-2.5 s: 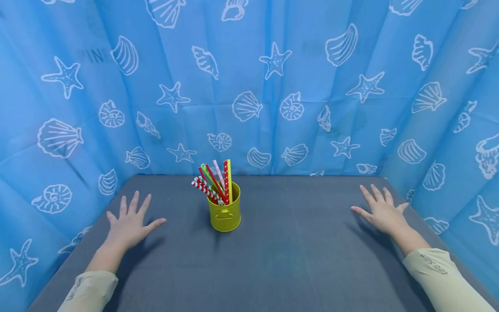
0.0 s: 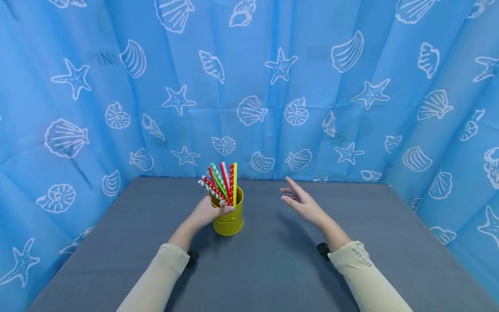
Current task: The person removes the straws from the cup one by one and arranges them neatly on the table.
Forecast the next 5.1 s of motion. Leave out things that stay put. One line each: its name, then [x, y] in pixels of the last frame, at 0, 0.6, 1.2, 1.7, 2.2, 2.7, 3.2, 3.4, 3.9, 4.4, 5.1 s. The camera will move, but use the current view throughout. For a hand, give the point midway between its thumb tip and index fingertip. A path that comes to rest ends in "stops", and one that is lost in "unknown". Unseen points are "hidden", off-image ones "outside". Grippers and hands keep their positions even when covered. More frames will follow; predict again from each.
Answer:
yellow straw: [235, 185] [235, 185] [235, 185] [234, 185] [235, 183] [244, 174] [259, 158] [268, 155] [272, 172] [270, 189] [266, 201]
right hand: [289, 187] [256, 184] [239, 180] [235, 178] [238, 172] [250, 159] [269, 140] [278, 137] [278, 154] [274, 171] [269, 185]

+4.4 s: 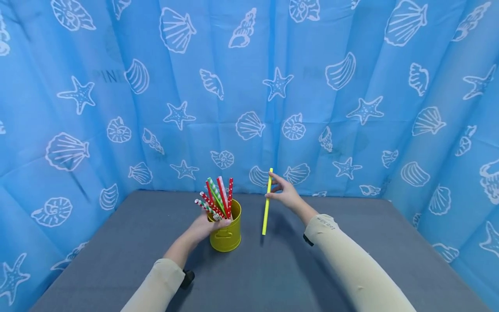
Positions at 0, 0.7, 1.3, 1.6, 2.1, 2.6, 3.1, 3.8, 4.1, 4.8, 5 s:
yellow straw: [267, 202] [264, 214] [264, 217] [262, 218] [262, 218] [262, 217] [262, 216] [258, 220] stops
right hand: [272, 184] [268, 198] [266, 203] [266, 205] [265, 211] [264, 211] [265, 209] [270, 199] [266, 191] [252, 187] [247, 187]

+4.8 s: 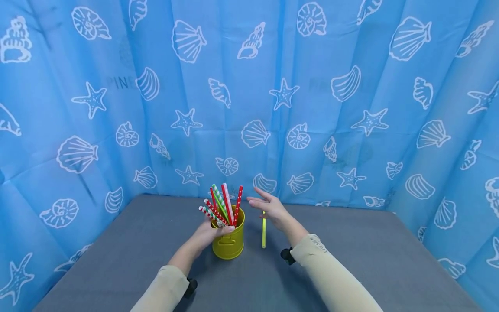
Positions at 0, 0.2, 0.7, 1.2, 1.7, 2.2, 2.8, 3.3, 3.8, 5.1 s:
red straw with white dots: [238, 206] [238, 206] [238, 206] [238, 205] [236, 205] [243, 200] [259, 186] [271, 190] [276, 198] [279, 226]
right hand: [256, 194] [252, 194] [244, 195] [237, 198] [240, 200] [249, 190] [273, 168] [281, 167] [282, 180] [280, 211]

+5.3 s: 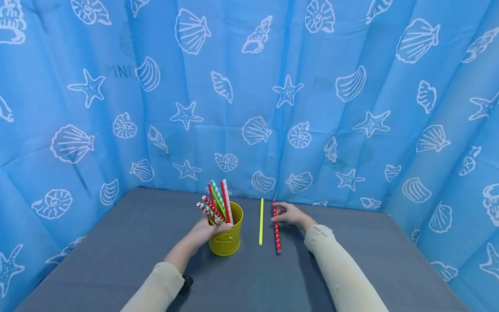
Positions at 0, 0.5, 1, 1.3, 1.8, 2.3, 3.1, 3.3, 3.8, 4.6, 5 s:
right hand: [277, 212] [276, 213] [276, 216] [275, 217] [275, 216] [277, 216] [279, 203] [272, 199] [256, 197] [235, 195] [230, 193]

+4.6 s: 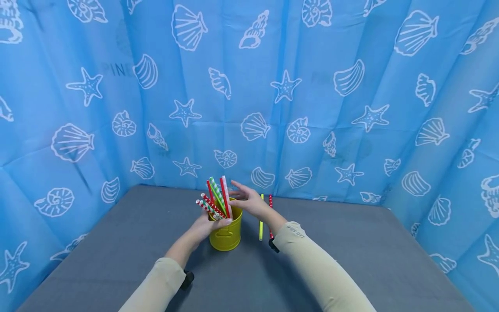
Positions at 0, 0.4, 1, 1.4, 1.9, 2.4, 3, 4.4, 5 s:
pale pink patterned straw: [228, 197] [227, 197] [227, 196] [230, 194] [237, 190] [247, 185] [260, 179] [286, 203] [285, 217]
right hand: [234, 191] [230, 190] [230, 187] [234, 183] [242, 176] [256, 165] [272, 158] [290, 185] [289, 199]

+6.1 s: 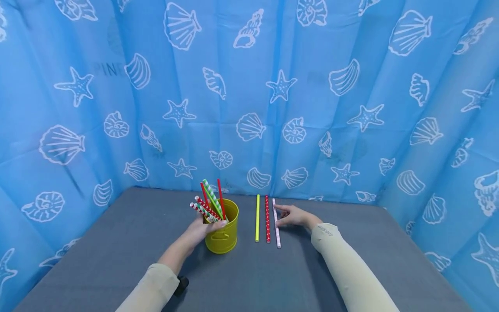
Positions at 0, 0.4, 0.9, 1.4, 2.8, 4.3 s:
right hand: [279, 214] [279, 215] [280, 214] [281, 213] [245, 192] [214, 195]

